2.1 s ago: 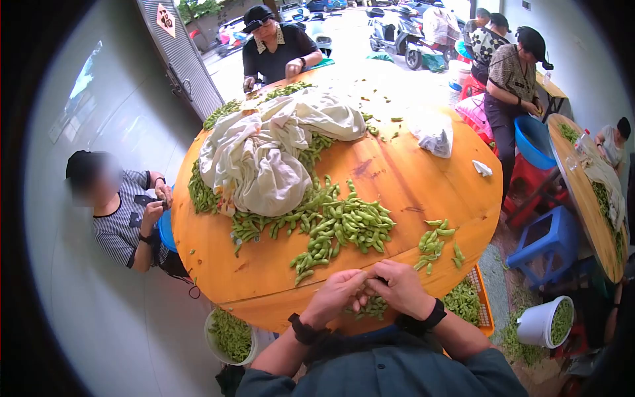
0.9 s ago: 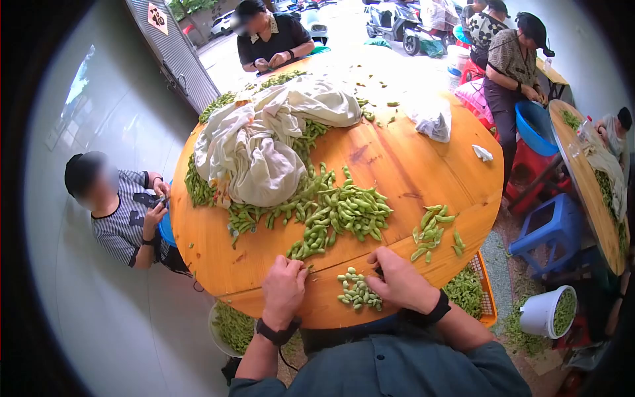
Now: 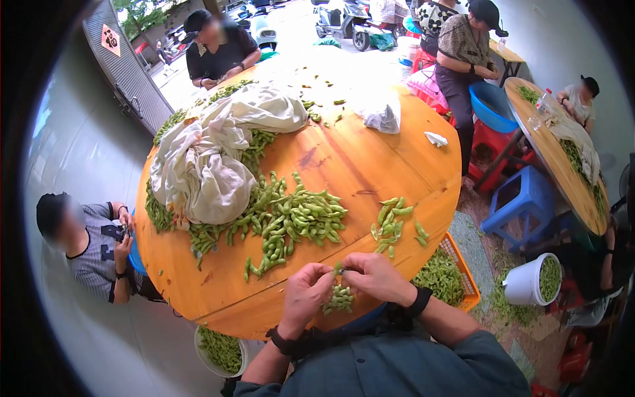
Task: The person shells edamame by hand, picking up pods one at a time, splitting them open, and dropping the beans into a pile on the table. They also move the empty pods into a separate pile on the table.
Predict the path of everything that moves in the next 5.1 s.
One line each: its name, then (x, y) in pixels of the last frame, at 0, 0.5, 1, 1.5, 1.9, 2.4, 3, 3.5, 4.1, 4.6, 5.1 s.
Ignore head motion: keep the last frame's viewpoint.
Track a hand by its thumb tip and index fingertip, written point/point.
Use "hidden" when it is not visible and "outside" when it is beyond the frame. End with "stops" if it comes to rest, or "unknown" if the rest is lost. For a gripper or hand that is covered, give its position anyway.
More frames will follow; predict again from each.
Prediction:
small black shelling knife: (351, 269) (350, 268) (350, 267) hidden hidden hidden (348, 266) (349, 264) (364, 256) hidden hidden
left hand: (332, 272)/(333, 271) (332, 273)/(330, 269) (336, 275)/(336, 274) (331, 271)/(334, 274) (323, 266)/(327, 270) (329, 271)/(327, 266) (332, 275)/(337, 275) (329, 273)/(335, 269) (325, 269)/(328, 261) (329, 274)/(326, 271) (295, 257)/(288, 248)
right hand: (345, 273)/(340, 273) (344, 270)/(338, 266) (345, 268)/(342, 268) (344, 270)/(341, 271) (345, 266)/(344, 270) (342, 273)/(347, 275) (337, 268)/(338, 261) (342, 268)/(337, 263) (351, 260)/(355, 252) (364, 251)/(364, 247) (341, 271)/(335, 266)

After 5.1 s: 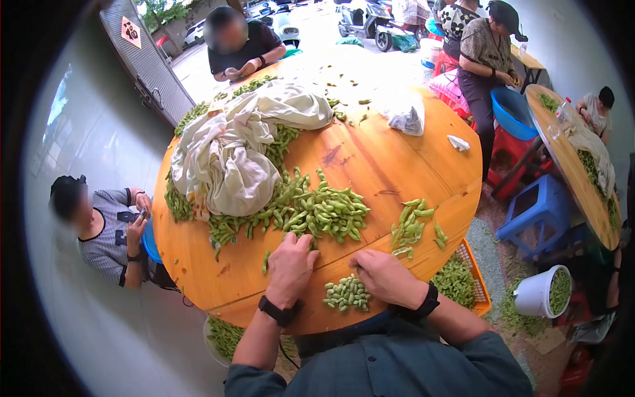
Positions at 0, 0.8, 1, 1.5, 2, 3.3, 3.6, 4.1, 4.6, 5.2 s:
small black shelling knife: hidden (361, 267) (362, 268) (361, 267) hidden (377, 263) (372, 261) (368, 259) (368, 257) hidden
green edamame pod: (312, 244) (341, 256) (352, 267) (356, 266) (356, 270) (358, 263) (358, 260) (357, 261) (352, 259) (351, 258)
left hand: (316, 252)/(308, 243) (334, 262)/(334, 259) (348, 272)/(349, 267) (352, 272)/(350, 269) (348, 269)/(346, 269) (354, 269)/(359, 271) (351, 269)/(352, 266) (351, 269)/(355, 265) (344, 261)/(347, 270) (345, 256)/(349, 268)
right hand: (360, 268)/(355, 263) (358, 267)/(353, 256) (358, 269)/(352, 258) (361, 269)/(358, 263) (361, 276)/(360, 269) (362, 267)/(361, 259) (362, 265)/(358, 260) (358, 263)/(356, 255) (359, 262)/(354, 250) (355, 263)/(357, 256)

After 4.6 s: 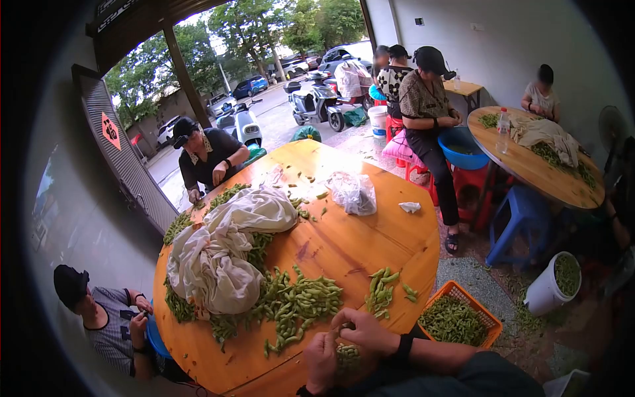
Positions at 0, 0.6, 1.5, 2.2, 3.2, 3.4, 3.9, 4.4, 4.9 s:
small black shelling knife: (347, 326) hidden hidden (361, 309) (348, 322) (349, 323) hidden hidden hidden
green edamame pod: hidden hidden hidden hidden (326, 315) (334, 322) (339, 326) (339, 330) (338, 331)
left hand: (329, 333)/(335, 340) (328, 329)/(333, 338) (329, 336)/(327, 336) (326, 315)/(323, 309) (324, 322)/(321, 320) (334, 327)/(331, 324) (339, 332)/(334, 331) stops
right hand: (341, 331)/(335, 323) (336, 333)/(336, 327) (354, 309)/(360, 306) (361, 311)/(354, 301) (343, 324)/(338, 321) (344, 324)/(340, 325) (347, 327)/(343, 322) (345, 330)/(343, 326) (345, 331)/(344, 331)

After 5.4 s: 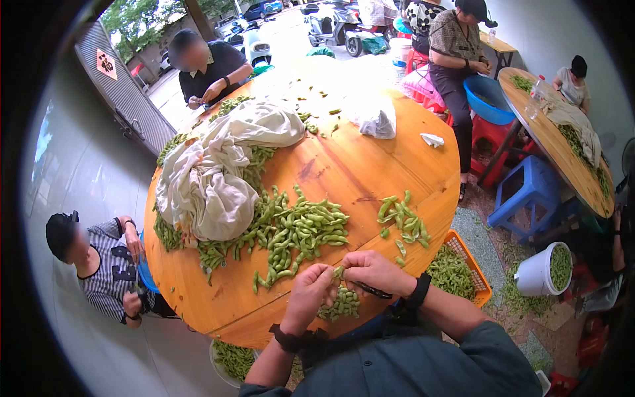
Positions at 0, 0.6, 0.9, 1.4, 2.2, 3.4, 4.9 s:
small black shelling knife: (372, 290) hidden hidden hidden hidden hidden (352, 269)
green edamame pod: (338, 272) (336, 275) (337, 271) (335, 271) (330, 272) (350, 257) hidden
left hand: (331, 269)/(337, 276) (330, 270)/(335, 278) (335, 269)/(335, 276) (333, 271)/(336, 272) (328, 278)/(331, 269) (320, 280)/(325, 271) (338, 278)/(336, 274)
right hand: (345, 274)/(342, 277) (342, 273)/(341, 276) (341, 274)/(345, 279) (342, 272)/(346, 273) (336, 275)/(343, 273) (361, 254)/(368, 253) (348, 270)/(345, 264)

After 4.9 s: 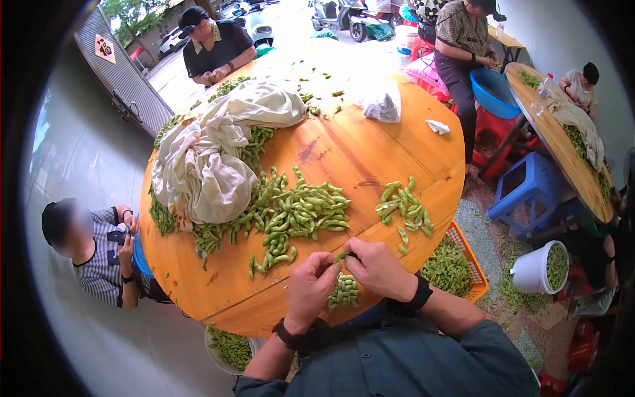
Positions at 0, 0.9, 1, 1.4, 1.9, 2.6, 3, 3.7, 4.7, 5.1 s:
small black shelling knife: (352, 256) (352, 256) (355, 255) (352, 257) (350, 259) (356, 257) (357, 260) (356, 259) (354, 259) (371, 280)
right hand: (349, 257)/(346, 250) (352, 256)/(348, 250) (352, 256)/(347, 250) (351, 258)/(346, 249) (347, 260)/(344, 255) (347, 262)/(342, 257) (350, 261)/(345, 255) (346, 262)/(342, 260) (344, 264)/(341, 266) (343, 265)/(340, 268)

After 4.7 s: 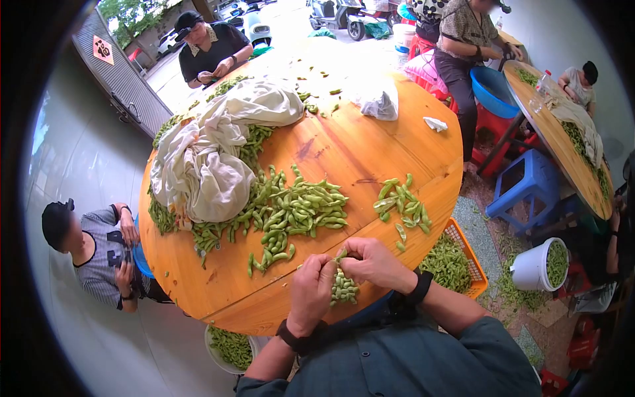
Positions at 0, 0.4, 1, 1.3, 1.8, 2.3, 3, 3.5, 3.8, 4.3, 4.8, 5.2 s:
small black shelling knife: (352, 256) (369, 276) (351, 260) (352, 259) (352, 262) (355, 258) (353, 263) (356, 256) (354, 261) (352, 263) (349, 264) (347, 265)
green edamame pod: (339, 257) (336, 263) (338, 260) (339, 261) (338, 261) (339, 260) (339, 262) (337, 260) (337, 261) (362, 233) (374, 221) (378, 219)
green edamame pod: hidden hidden hidden hidden hidden hidden hidden hidden hidden hidden (291, 252) (333, 267)
left hand: (332, 263)/(330, 261) (326, 260)/(334, 267) (332, 262)/(337, 261) (332, 263)/(336, 261) (332, 262)/(332, 254) (330, 266)/(331, 260) (332, 267)/(331, 259) (327, 268)/(333, 260) (331, 268)/(333, 260) (321, 271)/(323, 265) (296, 256)/(288, 252) (327, 269)/(328, 264)
right hand: (342, 261)/(339, 263) (341, 262)/(338, 264) (341, 265)/(343, 263) (341, 264)/(343, 261) (342, 262)/(342, 263) (342, 260)/(346, 263) (341, 266)/(343, 263) (342, 257)/(341, 261) (341, 263)/(342, 262) (365, 237)/(369, 235) (394, 220)/(389, 211) (342, 267)/(336, 258)

